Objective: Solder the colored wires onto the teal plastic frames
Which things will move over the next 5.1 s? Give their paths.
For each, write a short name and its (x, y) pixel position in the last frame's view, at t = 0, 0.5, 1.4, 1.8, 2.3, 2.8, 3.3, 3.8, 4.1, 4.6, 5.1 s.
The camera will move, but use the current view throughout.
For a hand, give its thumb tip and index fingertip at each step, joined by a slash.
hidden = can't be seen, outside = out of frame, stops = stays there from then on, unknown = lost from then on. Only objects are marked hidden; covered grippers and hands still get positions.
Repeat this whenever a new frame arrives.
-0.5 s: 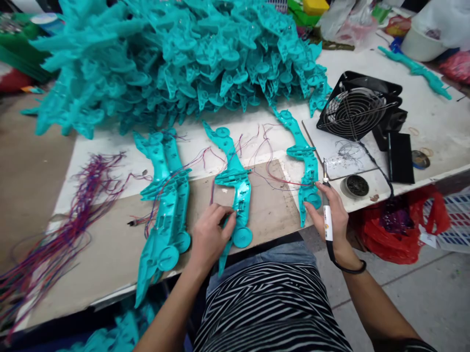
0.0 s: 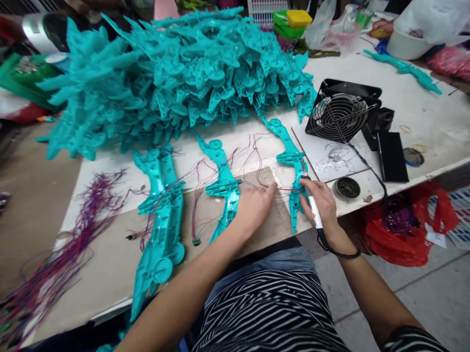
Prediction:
white-handled soldering iron: (314, 207) (318, 208) (304, 181) (302, 160) (356, 197) (348, 227) (342, 218) (326, 196) (350, 221) (346, 235) (339, 236)
teal plastic frame: (295, 164) (296, 159) (287, 172) (288, 173) (290, 169) stops
red and blue wire set: (261, 174) (286, 164) (269, 169) (276, 159) (283, 156) (288, 161) (290, 159) (285, 161) (287, 161) stops
left hand: (267, 197)/(273, 189) (290, 162)/(283, 158) (272, 174)/(275, 166) (290, 179)/(282, 182) (294, 177)/(287, 181) (294, 185)/(290, 187) (297, 181)/(288, 184) (293, 181)/(285, 185) (291, 184)/(289, 185) stops
right hand: (302, 194)/(299, 180) (300, 191)/(304, 176) (285, 171)/(285, 153) (286, 153)/(278, 135) (334, 178)/(328, 166) (322, 208)/(317, 199) (317, 197)/(316, 186) (308, 182)/(307, 173) (325, 200)/(320, 192) (318, 210)/(313, 201) (314, 212)/(310, 206)

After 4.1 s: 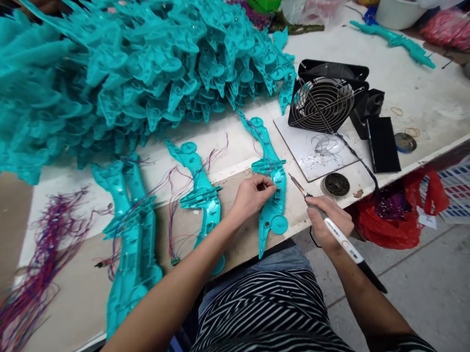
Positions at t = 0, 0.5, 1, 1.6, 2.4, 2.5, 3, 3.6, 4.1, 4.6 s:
white-handled soldering iron: (336, 231) (333, 245) (327, 246) (328, 247) (400, 207) (402, 207) (408, 200) (364, 239) (337, 253) (329, 256)
left hand: (274, 187)/(272, 190) (274, 190)/(275, 191) (273, 189)/(275, 190) (274, 189)/(275, 190) (276, 188)/(275, 189) (276, 188)/(275, 189) (268, 177)/(266, 178) (269, 193)/(269, 196) (270, 197)/(270, 201) (269, 197)/(269, 201)
right hand: (309, 207)/(304, 198) (304, 216)/(297, 209) (300, 219)/(294, 214) (303, 219)/(296, 214) (370, 180)/(361, 178) (370, 181)/(360, 179) (372, 177)/(363, 176) (327, 213)/(318, 211) (303, 225)/(294, 221) (299, 228)/(290, 225)

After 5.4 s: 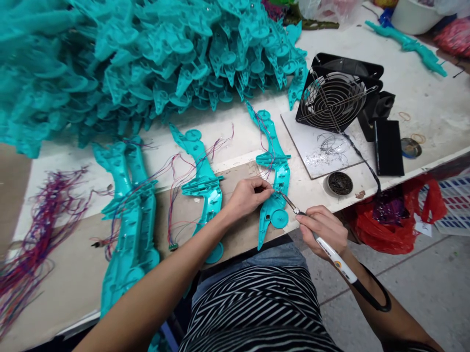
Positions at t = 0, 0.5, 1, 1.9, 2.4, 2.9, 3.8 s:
white-handled soldering iron: (330, 253) (333, 252) (333, 244) (330, 258) (327, 234) (318, 216) (235, 229)
teal plastic frame: (206, 185) (206, 185) (206, 185) (206, 185) (206, 185) (206, 185) (200, 194)
teal plastic frame: (276, 163) (276, 163) (276, 163) (276, 163) (276, 163) (276, 163) (213, 206)
left hand: (272, 190)/(271, 194) (272, 190)/(271, 194) (272, 192)/(271, 195) (272, 190)/(272, 195) (273, 192)/(273, 195) (273, 192)/(274, 190) (191, 213)/(179, 199)
right hand: (302, 222)/(294, 218) (304, 221)/(297, 217) (307, 224)/(303, 203) (302, 225)/(294, 218) (308, 208)/(301, 198) (303, 196)/(303, 185) (219, 224)/(225, 199)

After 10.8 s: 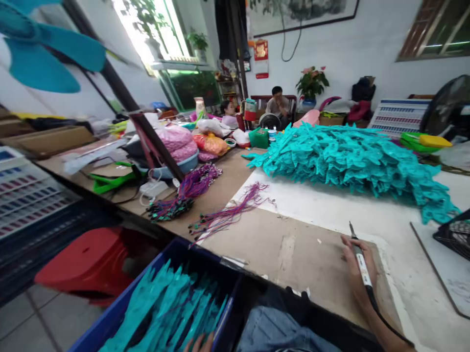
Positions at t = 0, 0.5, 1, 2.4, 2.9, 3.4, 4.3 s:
white-handled soldering iron: (362, 266) (370, 270) (407, 237) hidden (340, 160) (438, 345) (370, 290)
teal plastic frame: hidden hidden hidden hidden (317, 112) (373, 273) (289, 238)
teal plastic frame: hidden hidden hidden hidden (304, 91) (367, 242) (311, 235)
teal plastic frame: hidden hidden hidden hidden (329, 118) (394, 284) (369, 243)
teal plastic frame: hidden hidden hidden hidden (327, 128) (407, 280) (395, 258)
right hand: (345, 246)/(349, 241) (356, 248)/(352, 243) (388, 213)/(384, 213) unknown

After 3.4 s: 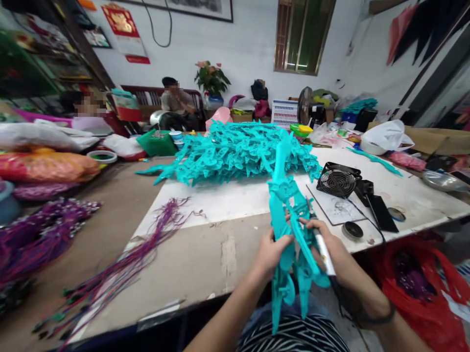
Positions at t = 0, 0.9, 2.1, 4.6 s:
white-handled soldering iron: (322, 249) (293, 241) (322, 229) (295, 232)
teal plastic frame: (288, 230) (227, 240) hidden (237, 216)
teal plastic frame: (282, 210) (248, 225) (285, 214) (262, 214)
teal plastic frame: (300, 230) (285, 210) (300, 218) (281, 212)
teal plastic frame: (304, 223) (300, 212) (305, 216) (287, 196)
left hand: (294, 233)/(291, 219) (245, 247)/(238, 238) unknown
right hand: (310, 245)/(301, 225) (286, 239)/(283, 226) (312, 226)/(315, 216) (279, 233)/(286, 223)

